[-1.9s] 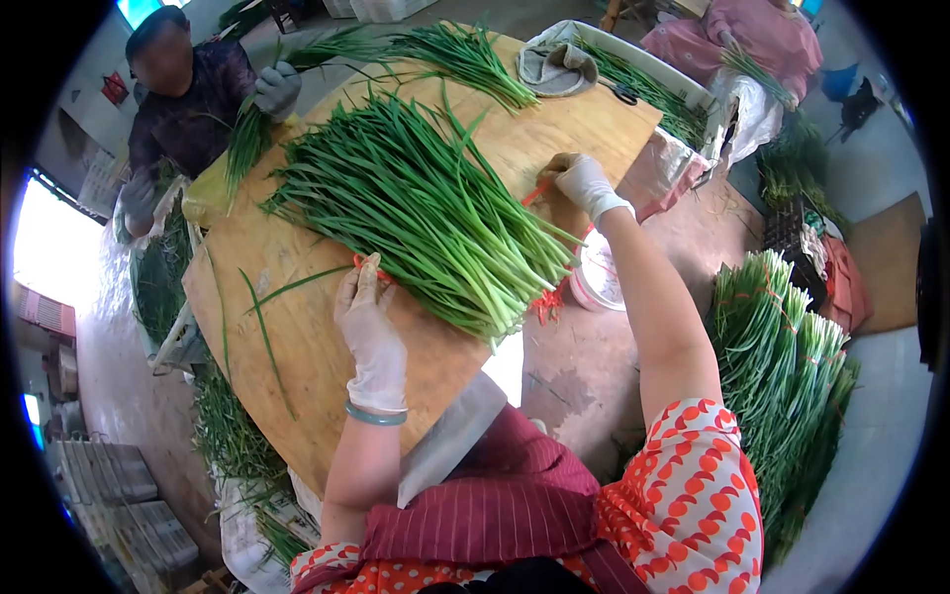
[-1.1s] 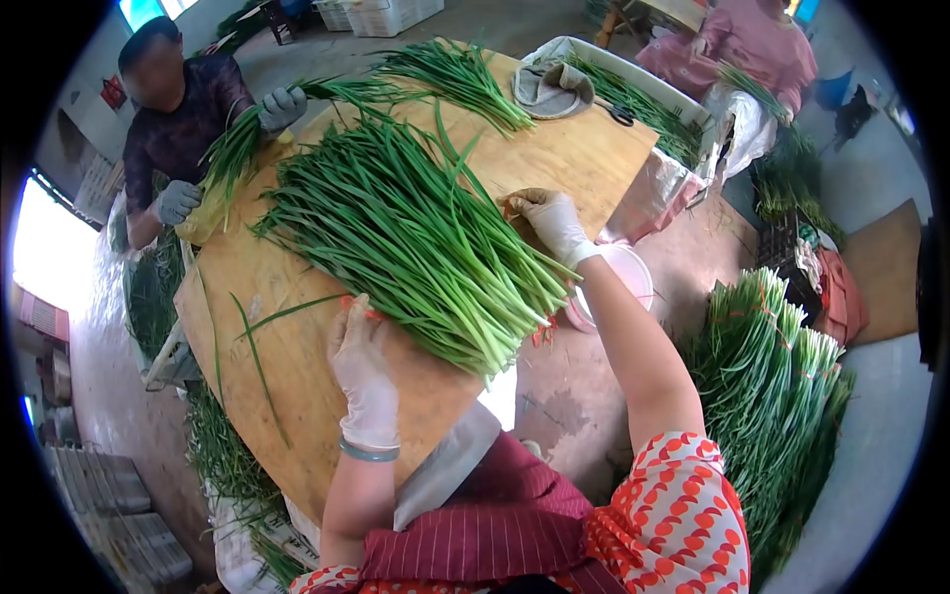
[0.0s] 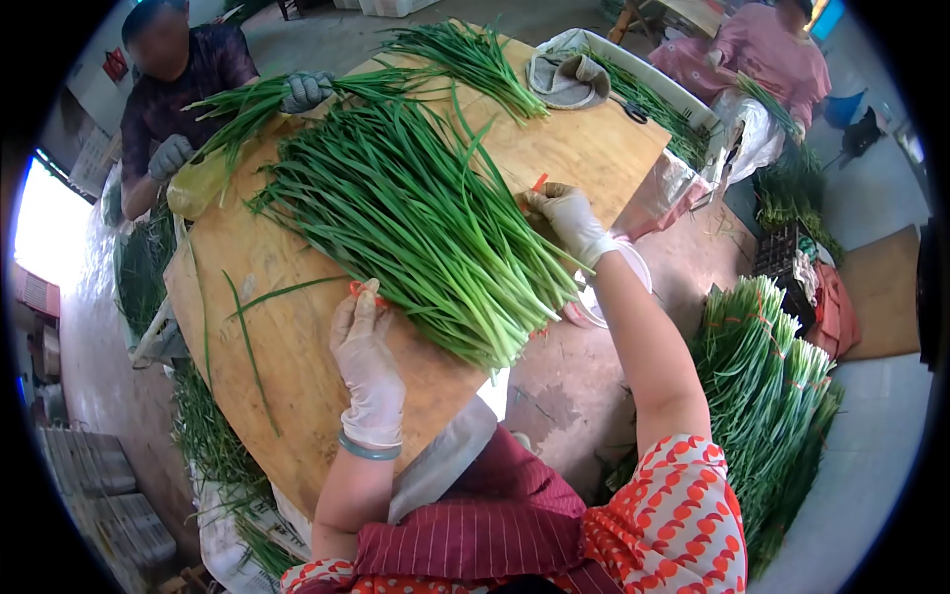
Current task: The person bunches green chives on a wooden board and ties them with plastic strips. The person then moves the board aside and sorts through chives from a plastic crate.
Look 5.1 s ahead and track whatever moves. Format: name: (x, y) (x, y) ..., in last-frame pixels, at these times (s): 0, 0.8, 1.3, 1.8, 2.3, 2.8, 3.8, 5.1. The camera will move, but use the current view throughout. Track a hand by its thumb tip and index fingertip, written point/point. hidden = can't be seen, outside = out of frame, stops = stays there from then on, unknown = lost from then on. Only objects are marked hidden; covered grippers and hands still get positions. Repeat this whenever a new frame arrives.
large bunch of green chives: (419, 230) (293, 308) (288, 369) (274, 375) (272, 357) (274, 361) (272, 367) (287, 387)
red plastic tie strip: (371, 296) (304, 335) (248, 392) (247, 398) (255, 388) (262, 390) (260, 387) (318, 399)
left hand: (365, 298)/(366, 285) (246, 350)/(250, 345) (243, 409)/(256, 402) (250, 406)/(253, 405) (249, 405)/(252, 406) (247, 417)/(248, 414) (248, 422)/(249, 411) (268, 443)/(264, 426)
right hand: (524, 196)/(517, 198) (298, 351)/(304, 346) (304, 456)/(299, 445) (276, 459)/(263, 458) (255, 412)/(246, 410) (265, 406)/(260, 401) (259, 414)/(252, 408) (324, 414)/(325, 417)

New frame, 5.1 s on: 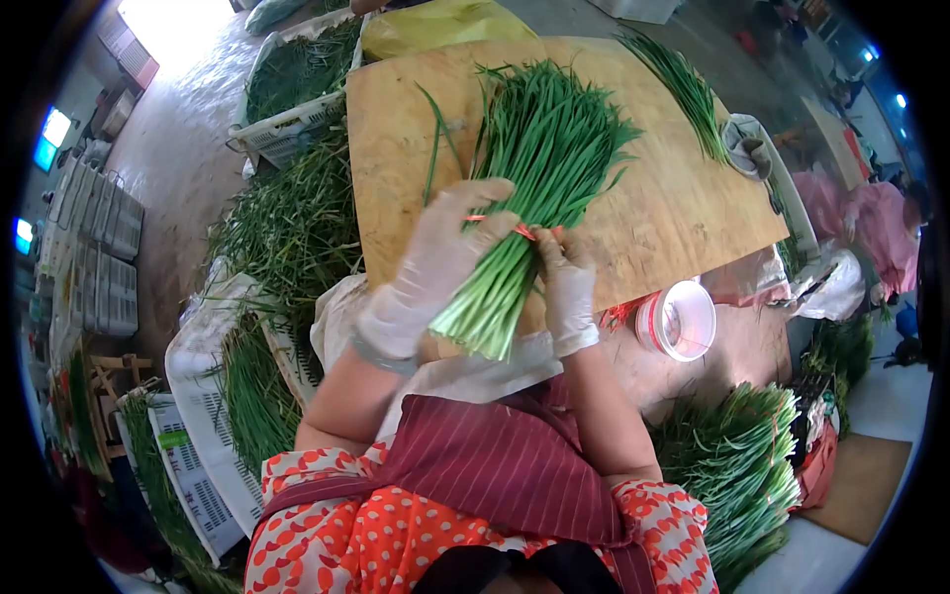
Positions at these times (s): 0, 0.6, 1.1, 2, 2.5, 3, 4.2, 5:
large bunch of green chives: (527, 193) (467, 163) (381, 225) (402, 223) (397, 241) (370, 250) (396, 107) (356, 201)
red plastic tie strip: (517, 227) (485, 208) (488, 244) (481, 218) (493, 236) (493, 236) (386, 224) (509, 178)
left hand: (502, 215)/(498, 204) (486, 229)/(462, 184) (494, 223)/(486, 169) (487, 229)/(477, 157) (485, 259)/(475, 181) (475, 285)/(452, 215) (409, 64)/(392, 36) (163, 211)/(187, 178)
right hand: (540, 233)/(538, 236) (543, 170)/(534, 176) (480, 190)/(482, 195) (489, 181)/(486, 187) (513, 252)/(514, 229) (473, 180)/(489, 164) (393, 41)/(394, 38) (304, 207)/(311, 175)

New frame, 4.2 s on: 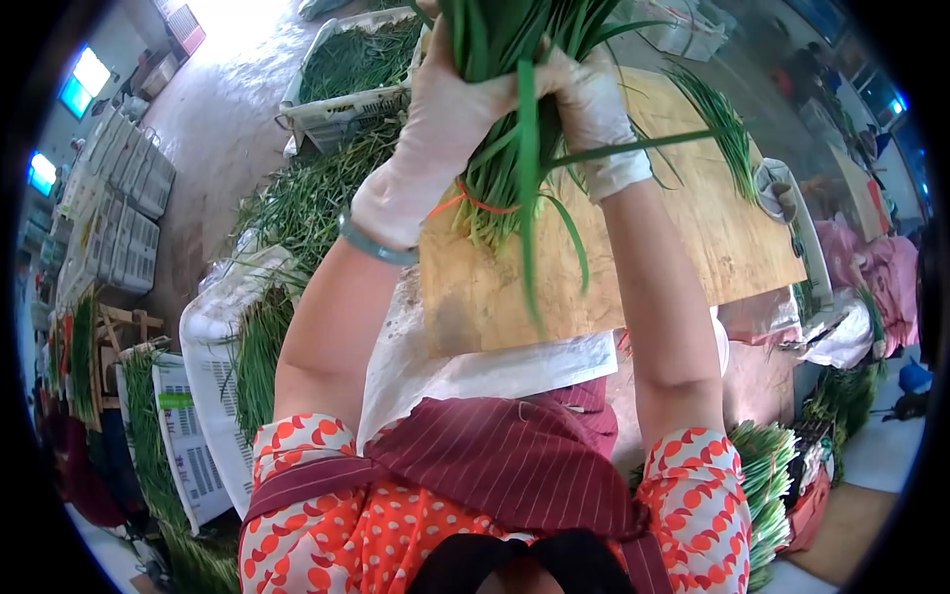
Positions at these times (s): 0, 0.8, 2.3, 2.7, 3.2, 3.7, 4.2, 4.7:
large bunch of green chives: (512, 104) (435, 185) (442, 210) (448, 204) (466, 196) (485, 193) (463, 192) (446, 212)
red plastic tie strip: (482, 205) (579, 188) (529, 194) (529, 194) (529, 194) (529, 194) (531, 199) (535, 226)
left hand: (533, 71)/(514, 42) (235, 155)/(265, 130) (523, 250)/(510, 183) (515, 202)/(494, 162) (516, 236)/(519, 154) (514, 243)/(529, 171) (518, 228)/(521, 152) (507, 230)/(528, 161)
right hand: (524, 47)/(521, 44) (387, 180)/(396, 152) (536, 192)/(536, 189) (524, 133)/(534, 129) (595, 124)/(598, 120) (595, 170)/(592, 171) (563, 241)/(565, 212) (533, 251)/(531, 265)

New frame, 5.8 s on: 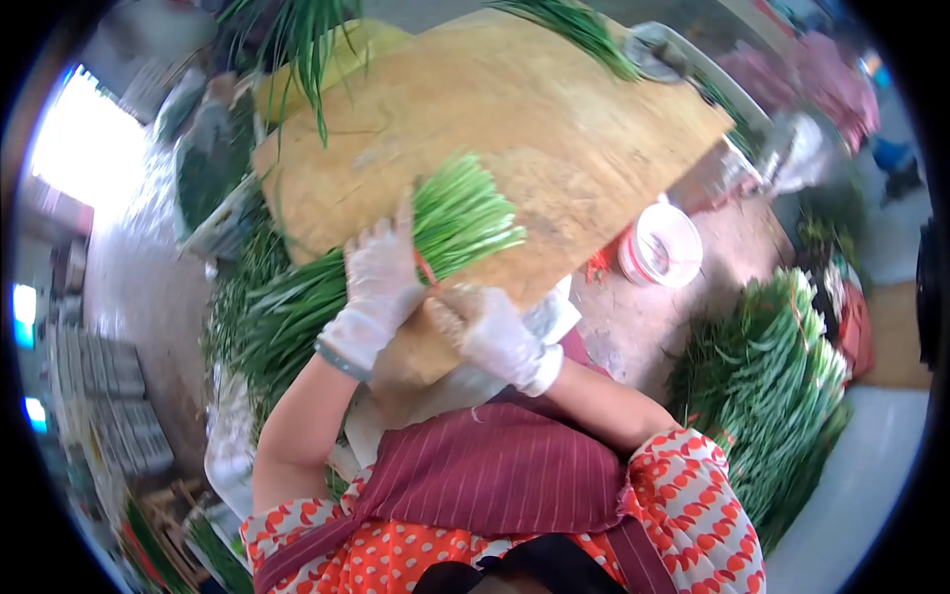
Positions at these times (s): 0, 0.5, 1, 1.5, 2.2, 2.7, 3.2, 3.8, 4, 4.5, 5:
large bunch of green chives: (371, 275) (411, 328) (623, 349) (843, 442) hidden hidden hidden hidden hidden hidden hidden
red plastic tie strip: (426, 272) (428, 292) (682, 341) (828, 517) hidden hidden hidden hidden hidden hidden hidden
left hand: (434, 273)/(406, 195) (413, 257)/(403, 245) (635, 309)/(625, 269) (543, 288)/(542, 256) (527, 246)/(542, 201) (255, 216)/(269, 230) (289, 237)/(308, 247) (280, 252)/(296, 263) (292, 237)/(305, 248) (293, 242)/(302, 253) (296, 243)/(317, 248)
right hand: (431, 311)/(433, 300) (447, 335)/(431, 324) (683, 348)/(673, 306) (840, 508)/(846, 488) (758, 301)/(751, 296) (643, 256)/(641, 257) (598, 243)/(599, 255) (593, 259)/(588, 265) (591, 258)/(589, 265) (604, 257)/(597, 258) (684, 250)/(673, 248)

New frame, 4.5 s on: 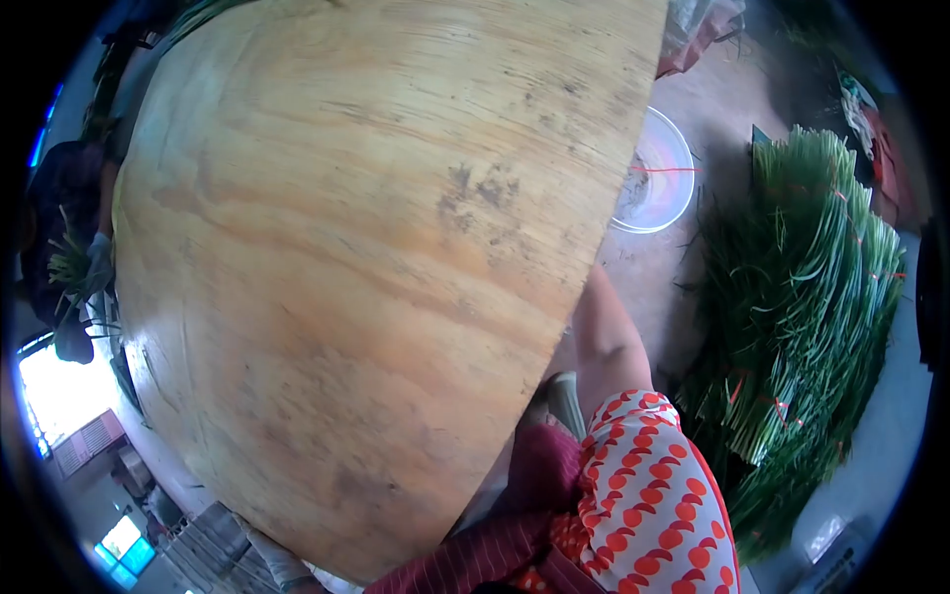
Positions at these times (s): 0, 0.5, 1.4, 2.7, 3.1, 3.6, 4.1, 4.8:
bunch of red plastic strips: hidden (659, 256) outside stops
red plastic tie strip: hidden hidden hidden (215, 404) (295, 520) (329, 489) (330, 472) (330, 472)
left hand: (234, 514)/(247, 493) (236, 518)/(251, 489) (238, 522)/(246, 494) (240, 523)/(244, 496) (254, 555)/(243, 535) (346, 562)/(293, 546) outside/(381, 587) outside
right hand: (549, 211)/(542, 216) (679, 265)/(655, 265) outside (267, 482)/(265, 489) (340, 559)/(331, 524) (354, 514)/(302, 483) outside/(323, 593) (345, 589)/(342, 579)

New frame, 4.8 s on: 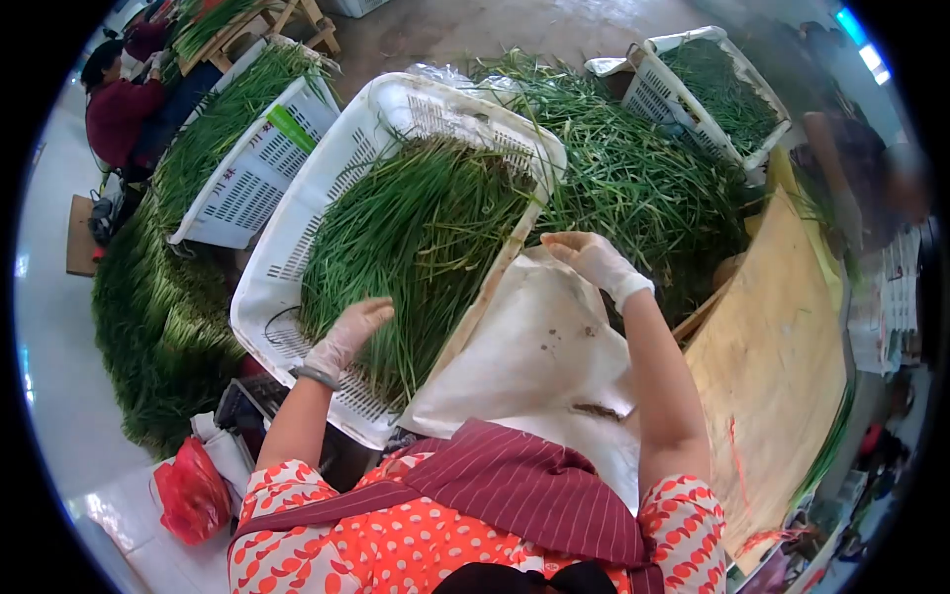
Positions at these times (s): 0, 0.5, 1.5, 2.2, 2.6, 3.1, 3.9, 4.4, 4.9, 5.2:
handful of untrimmed chives: hidden hidden (414, 342) (411, 341) (416, 344) (378, 318) (416, 293) (426, 293) (422, 291) (379, 318)
left hand: (392, 312)/(389, 303) (383, 245)/(365, 232) (414, 381)/(373, 367) (407, 366)/(410, 369) (422, 380)/(414, 356) (352, 336)/(368, 342) (429, 327)/(431, 328) (376, 317)/(396, 328) (344, 315)/(364, 329) (365, 319)/(394, 325)
right hand: (555, 250)/(554, 242) (533, 199)/(551, 160) (486, 252)/(482, 215) (484, 252)/(480, 222) (483, 251)/(478, 223) (367, 351)/(398, 376) (405, 321)/(393, 324) (424, 317)/(425, 321) (421, 318)/(424, 324) (355, 356)/(376, 349)

